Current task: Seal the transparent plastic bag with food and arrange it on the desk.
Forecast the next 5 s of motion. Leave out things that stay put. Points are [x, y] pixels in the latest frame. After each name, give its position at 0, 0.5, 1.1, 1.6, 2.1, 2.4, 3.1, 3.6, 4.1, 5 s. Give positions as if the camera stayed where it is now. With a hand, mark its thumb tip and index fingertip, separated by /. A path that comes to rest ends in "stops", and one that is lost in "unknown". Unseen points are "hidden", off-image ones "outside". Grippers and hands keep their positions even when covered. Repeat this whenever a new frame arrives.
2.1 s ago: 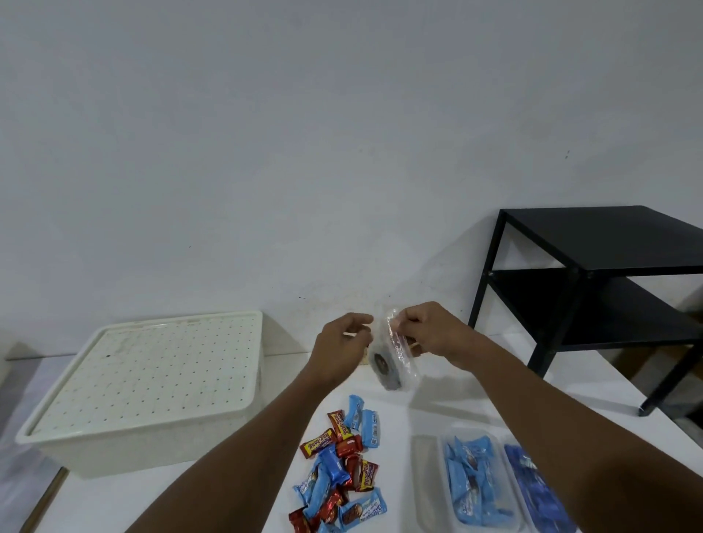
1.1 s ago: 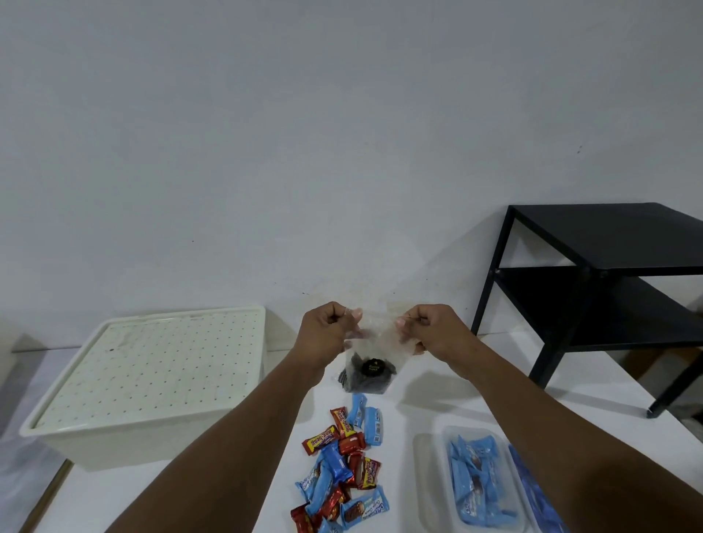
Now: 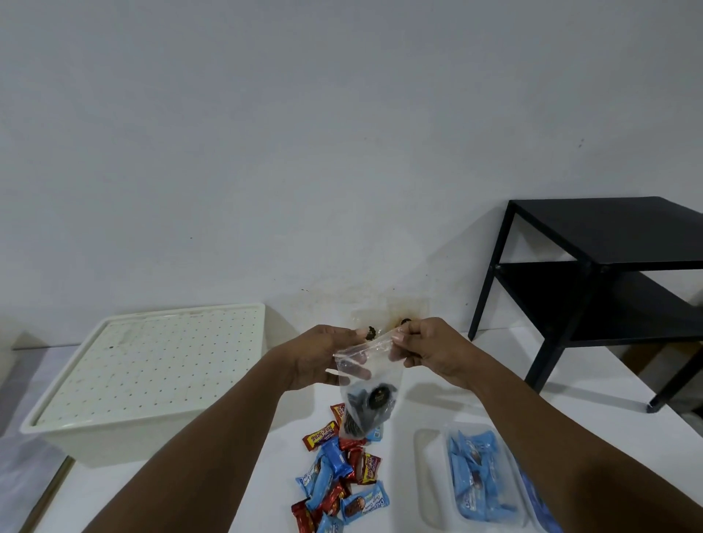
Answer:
clear bag of dark snacks: [369, 390] [374, 378] [376, 369] [375, 378] [389, 362] [380, 366] [354, 345] [338, 332] [341, 332] [342, 346]
left hand: [370, 338]/[368, 354] [372, 335]/[367, 339] [386, 334]/[378, 341] [390, 340]/[382, 349] [370, 334]/[371, 337] [389, 372]/[381, 343] [317, 335]/[324, 325] [330, 334]/[326, 324] [336, 348]/[328, 340] outside
right hand: [393, 336]/[390, 344] [384, 325]/[381, 331] [395, 312]/[392, 322] [393, 328]/[387, 332] [392, 325]/[388, 331] [393, 329]/[388, 335] [363, 335]/[354, 321] [355, 320]/[344, 315] [366, 327]/[356, 323] outside

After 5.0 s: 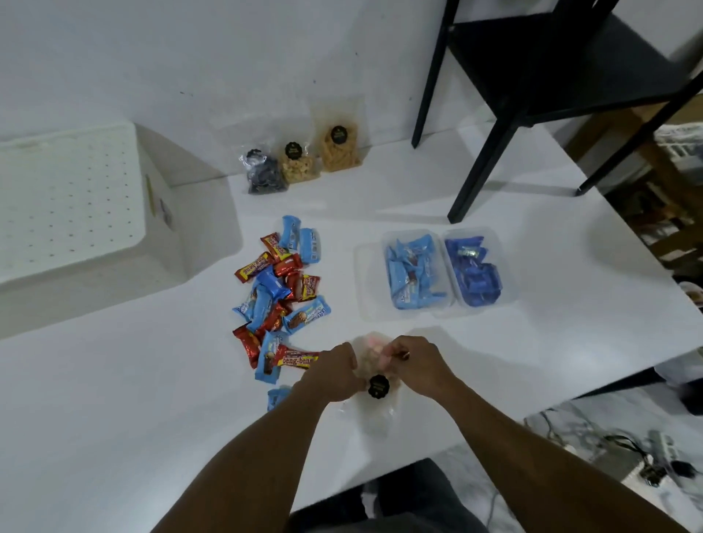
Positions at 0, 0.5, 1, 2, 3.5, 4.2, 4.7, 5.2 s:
clear bag of pink and white snacks: [377, 379] [378, 362] [356, 267] [272, 30] [224, 81] [234, 87] [242, 88] [281, 96]
left hand: [366, 385]/[355, 367] [359, 354]/[357, 339] [362, 231]/[353, 203] outside outside outside/[216, 23] outside/[234, 29] [214, 17]/[230, 55]
right hand: [388, 365]/[382, 362] [400, 356]/[388, 343] [377, 247]/[375, 240] outside outside outside/[261, 0] outside/[265, 11] outside/[295, 26]

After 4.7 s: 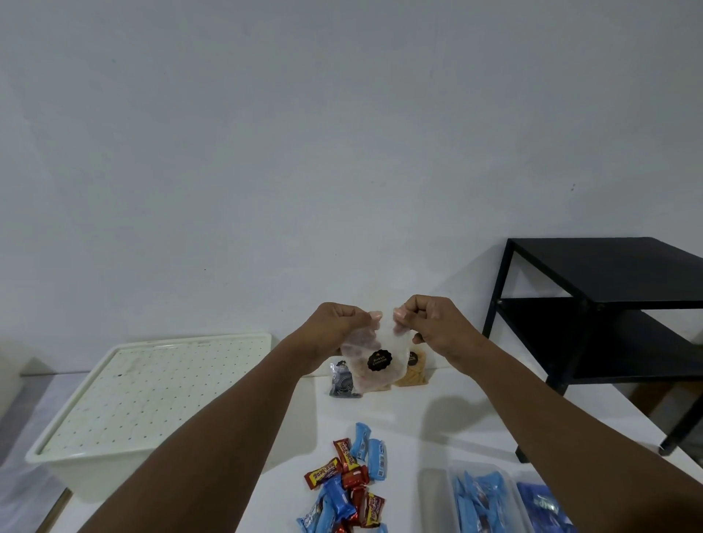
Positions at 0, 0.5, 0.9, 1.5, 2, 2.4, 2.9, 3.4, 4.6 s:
clear bag of pink and white snacks: [378, 356] [397, 359] [389, 364] [395, 371] [389, 373] [390, 371] [381, 374] [378, 387] [380, 383]
left hand: [381, 315]/[380, 328] [375, 326]/[372, 335] [364, 329]/[358, 333] [381, 322]/[379, 343] [394, 331]/[389, 346] [389, 325]/[376, 350] [360, 342]/[364, 347] [362, 377]/[361, 374] [368, 376]/[361, 366]
right hand: [394, 309]/[397, 320] [414, 306]/[408, 321] [401, 316]/[399, 324] [394, 320]/[393, 324] [397, 319]/[398, 318] [400, 325]/[396, 323] [394, 341]/[395, 335] [395, 362]/[394, 362] [399, 373]/[400, 362]

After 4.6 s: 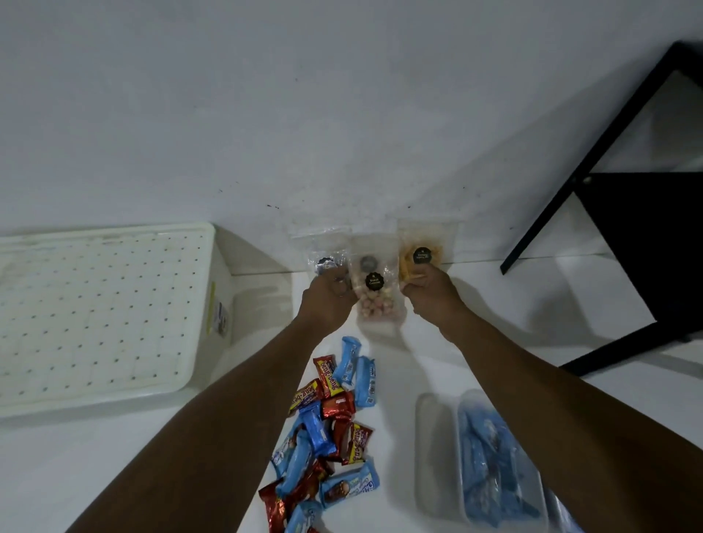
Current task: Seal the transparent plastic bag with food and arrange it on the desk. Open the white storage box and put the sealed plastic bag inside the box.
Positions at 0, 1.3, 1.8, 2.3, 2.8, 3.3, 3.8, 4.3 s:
white perforated box lid: [75, 313] [75, 313] [75, 313] [69, 311] [23, 363] outside outside outside
left hand: [358, 293]/[349, 274] outside outside outside outside outside outside outside
right hand: [403, 287]/[406, 269] [113, 442]/[164, 369] [49, 394]/[153, 305] [122, 312]/[172, 282] [94, 398]/[131, 355] outside outside outside

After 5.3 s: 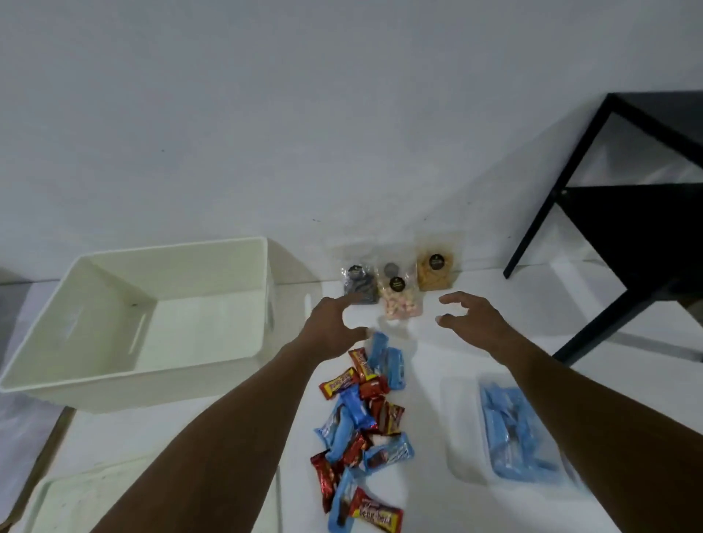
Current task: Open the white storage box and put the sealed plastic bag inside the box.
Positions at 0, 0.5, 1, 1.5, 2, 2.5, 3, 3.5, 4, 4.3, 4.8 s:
clear bag of dark snacks: [358, 280] [358, 280] [358, 280] [358, 280] [358, 280] [358, 280] [358, 280] [358, 280] [357, 281] [360, 284] [311, 254]
clear bag of pink and white snacks: [399, 293] [400, 295] [401, 298] [282, 263] [150, 293] [190, 292] [185, 286] stops
clear bag of orange snack sticks: [436, 266] [434, 266] [446, 271] [341, 237] [212, 272] [228, 279] [242, 280] stops
clear bag of pale yellow snacks: [391, 270] [391, 270] [391, 270] [391, 270] [391, 270] [391, 270] [391, 270] [391, 270] [390, 277] [393, 280] [352, 245]
left hand: [372, 331]/[362, 296] [406, 311]/[398, 282] [382, 302]/[398, 283] [255, 275]/[277, 244] [115, 304]/[141, 275] [172, 307]/[183, 279] [192, 304]/[186, 272] [317, 282]/[316, 268] [356, 296]/[352, 270] [359, 294]/[358, 274] [310, 266]/[308, 238]
right hand: [437, 319]/[439, 302] [433, 276]/[428, 261] [445, 278]/[441, 262] [340, 246]/[332, 227] [218, 277]/[205, 264] [235, 283]/[225, 275] [231, 258]/[223, 244] [372, 280]/[366, 269] [395, 287]/[387, 270] [398, 285]/[388, 270] [365, 247]/[348, 230]

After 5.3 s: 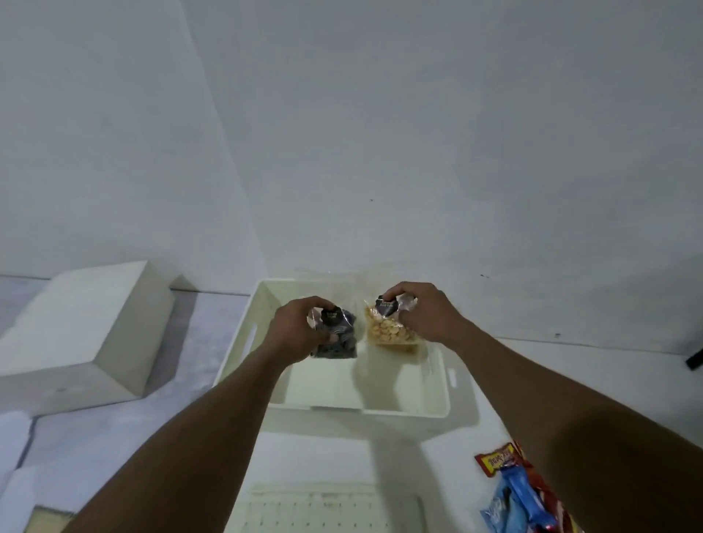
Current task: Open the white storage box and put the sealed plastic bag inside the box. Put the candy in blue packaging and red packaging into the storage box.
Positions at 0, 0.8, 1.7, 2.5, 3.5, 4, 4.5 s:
clear bag of dark snacks: [334, 324] [349, 347] stops
clear bag of pale yellow snacks: [391, 319] [389, 342] [410, 356] stops
clear tub of light blue candies: outside outside outside outside outside outside [613, 425]
left hand: [335, 340]/[335, 310] [349, 357]/[339, 324] [647, 459]/[613, 422] outside outside outside outside/[700, 458]
right hand: [408, 315]/[385, 303] [400, 335]/[394, 320] outside outside outside outside outside

